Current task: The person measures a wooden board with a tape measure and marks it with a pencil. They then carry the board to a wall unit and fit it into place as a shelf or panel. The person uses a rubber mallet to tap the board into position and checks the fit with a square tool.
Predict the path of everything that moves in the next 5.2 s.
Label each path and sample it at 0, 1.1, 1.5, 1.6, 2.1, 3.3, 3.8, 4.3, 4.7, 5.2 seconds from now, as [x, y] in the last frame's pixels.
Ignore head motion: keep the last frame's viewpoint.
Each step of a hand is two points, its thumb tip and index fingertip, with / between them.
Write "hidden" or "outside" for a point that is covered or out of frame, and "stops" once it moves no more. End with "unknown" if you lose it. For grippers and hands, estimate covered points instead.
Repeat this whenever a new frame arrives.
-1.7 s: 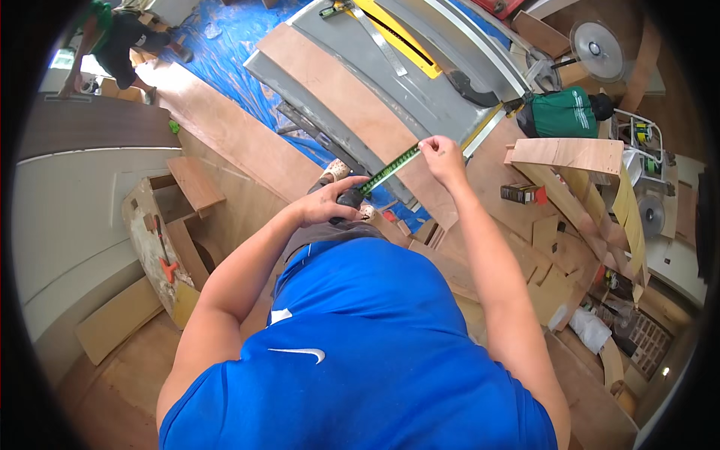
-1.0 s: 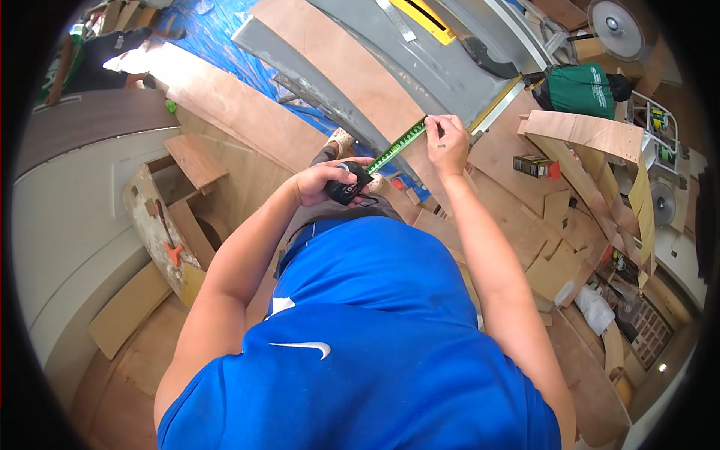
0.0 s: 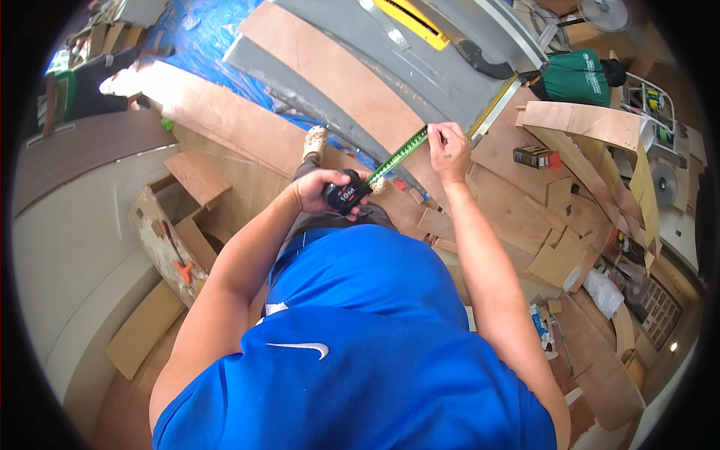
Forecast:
black tape measure with green blade: [347, 192] [209, 81] [208, 81] [208, 81] [250, 91] [409, 246] [407, 245] [417, 246] [436, 239] [478, 263]
left hand: [346, 178]/[371, 178] [204, 58]/[233, 66] [201, 58]/[232, 66] [201, 59]/[232, 66] [244, 79]/[282, 74] [414, 235]/[425, 232] [412, 234]/[423, 233] [425, 237]/[432, 233] [436, 246]/[459, 213] [489, 265]/[498, 232]
right hand: [432, 128]/[433, 126] [270, 42]/[278, 12] [272, 42]/[276, 11] [271, 43]/[275, 12] [339, 70]/[363, 54] [475, 187]/[476, 188] [472, 186]/[475, 187] [487, 191]/[490, 190] [510, 250]/[516, 249] [482, 276]/[489, 250]

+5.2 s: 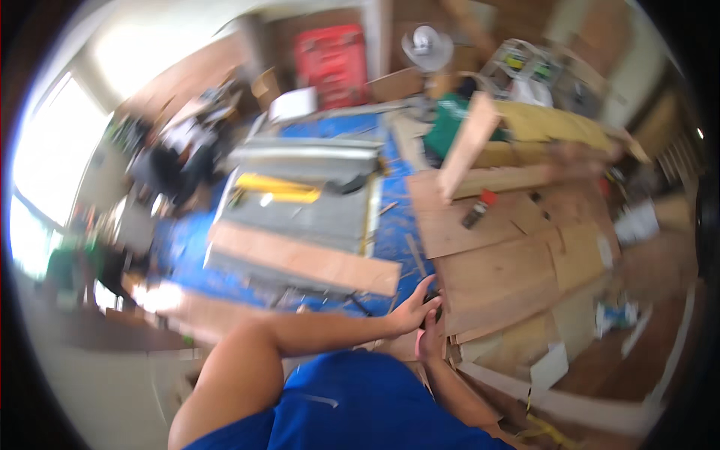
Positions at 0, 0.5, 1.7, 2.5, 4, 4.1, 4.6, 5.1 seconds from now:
black tape measure with green blade: [431, 308] [404, 411] hidden hidden hidden hidden hidden hidden
long plywood board: [302, 258] [302, 258] [302, 258] [322, 266] [250, 238] [250, 238] [250, 238] [299, 248]
metal combination square: [257, 197] [257, 197] [257, 197] [257, 197] [267, 195] [270, 199] [294, 236] [246, 224]
left hand: [437, 301]/[432, 276] [386, 410]/[385, 398] [372, 379]/[379, 378] [283, 283]/[305, 247] [252, 208]/[246, 202] [256, 214]/[254, 211] [278, 232]/[279, 243] [226, 214]/[223, 226]
right hand: [435, 313]/[439, 294] [405, 404]/[412, 403] [391, 394]/[404, 392] [399, 410]/[408, 414] [301, 239]/[305, 218] [297, 230]/[302, 214] [315, 264]/[319, 268] [299, 243]/[305, 253]

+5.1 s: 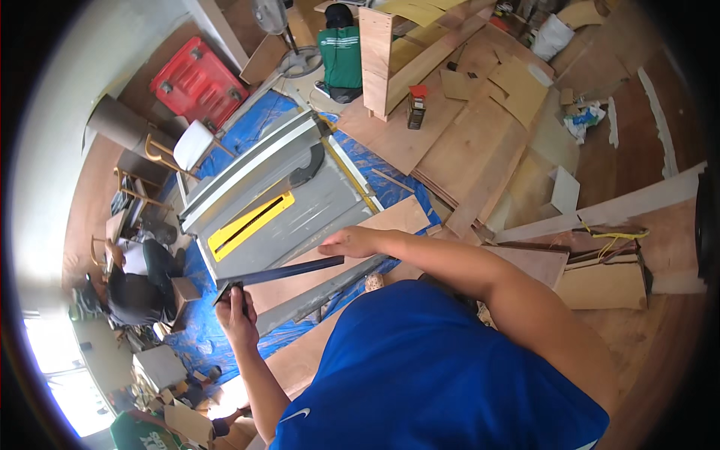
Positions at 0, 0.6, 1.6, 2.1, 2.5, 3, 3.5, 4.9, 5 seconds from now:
long plywood board: [332, 254] [330, 263] [528, 95] [563, 127] [561, 160] [567, 91] [560, 43] outside outside
metal combination square: [261, 278] [191, 318] outside [467, 1] outside outside outside outside outside
left hand: [235, 286]/[243, 299] [164, 342]/[174, 347] outside outside outside outside outside outside outside
right hand: [320, 250]/[327, 254] [353, 289]/[315, 257] [518, 165]/[526, 145] [558, 146]/[557, 151] [559, 177]/[564, 192] [565, 104]/[568, 114] [564, 56]/[567, 62] outside outside

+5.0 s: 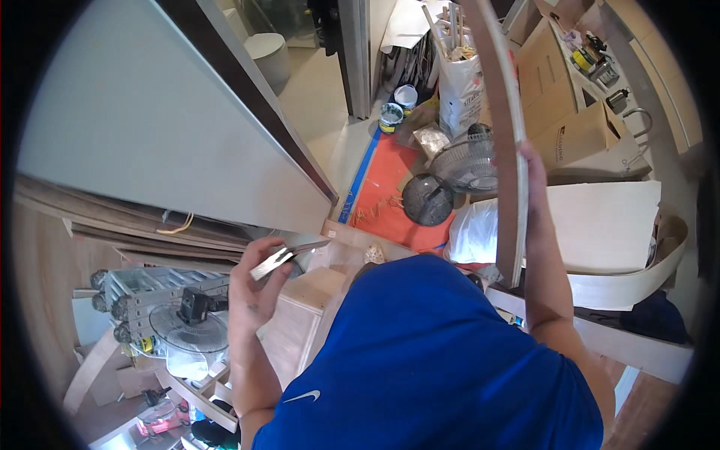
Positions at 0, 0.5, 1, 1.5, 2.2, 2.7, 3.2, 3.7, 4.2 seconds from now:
long plywood board: [505, 129] [553, 83] [540, 89] [547, 75] [557, 77] [580, 56] [590, 50] [594, 28] [590, 5]
metal combination square: [287, 254] [371, 107] [366, 88] [395, 60] [447, 26] [524, 39] [527, 49] [525, 24] outside
left hand: [287, 264]/[279, 241] [369, 108]/[363, 97] [365, 91]/[366, 88] [399, 63]/[396, 64] [447, 25]/[448, 29] [524, 37]/[522, 40] [534, 52]/[527, 53] [526, 23]/[521, 25] outside
right hand: [522, 145]/[501, 137] [572, 79]/[551, 69] [560, 81]/[543, 76] [563, 74]/[549, 72] [570, 73]/[558, 71] [583, 66]/[574, 58] [592, 63]/[583, 58] [594, 36]/[587, 34] [581, 6]/[584, 8]

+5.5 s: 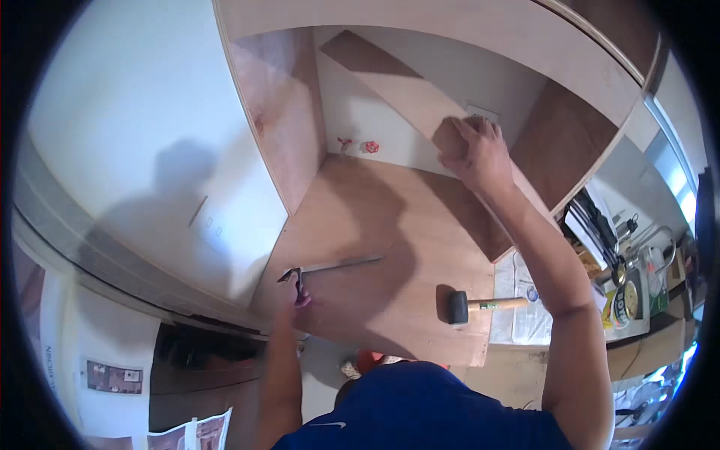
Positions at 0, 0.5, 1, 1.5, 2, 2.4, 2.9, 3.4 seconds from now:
long plywood board: [450, 126] [434, 68] [410, 21] [402, 14] [431, 24] [443, 26] [450, 18] [395, 5]
left hand: [293, 273]/[300, 285] [336, 187]/[321, 182] [337, 19]/[349, 26] [328, 16]/[334, 7] [330, 19]/[334, 7] [327, 8]/[333, 6] outside/[338, 5] outside/[329, 3]
right hand: [451, 164]/[458, 126] [453, 99]/[441, 61] [476, 54]/[458, 22] [471, 49]/[464, 8] [507, 59]/[507, 19] [520, 59]/[519, 28] [521, 48]/[524, 26] [515, 48]/[523, 36]

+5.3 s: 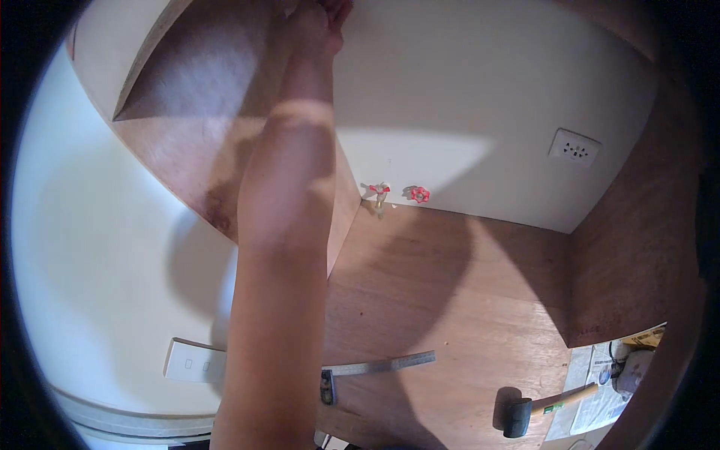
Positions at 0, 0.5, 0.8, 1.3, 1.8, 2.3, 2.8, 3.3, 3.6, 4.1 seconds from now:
long plywood board: [596, 13] [603, 14] [600, 11] outside outside outside outside outside outside [538, 93]
left hand: outside outside outside [309, 1]/outside [292, 5]/[307, 4] outside outside outside outside [348, 20]/outside

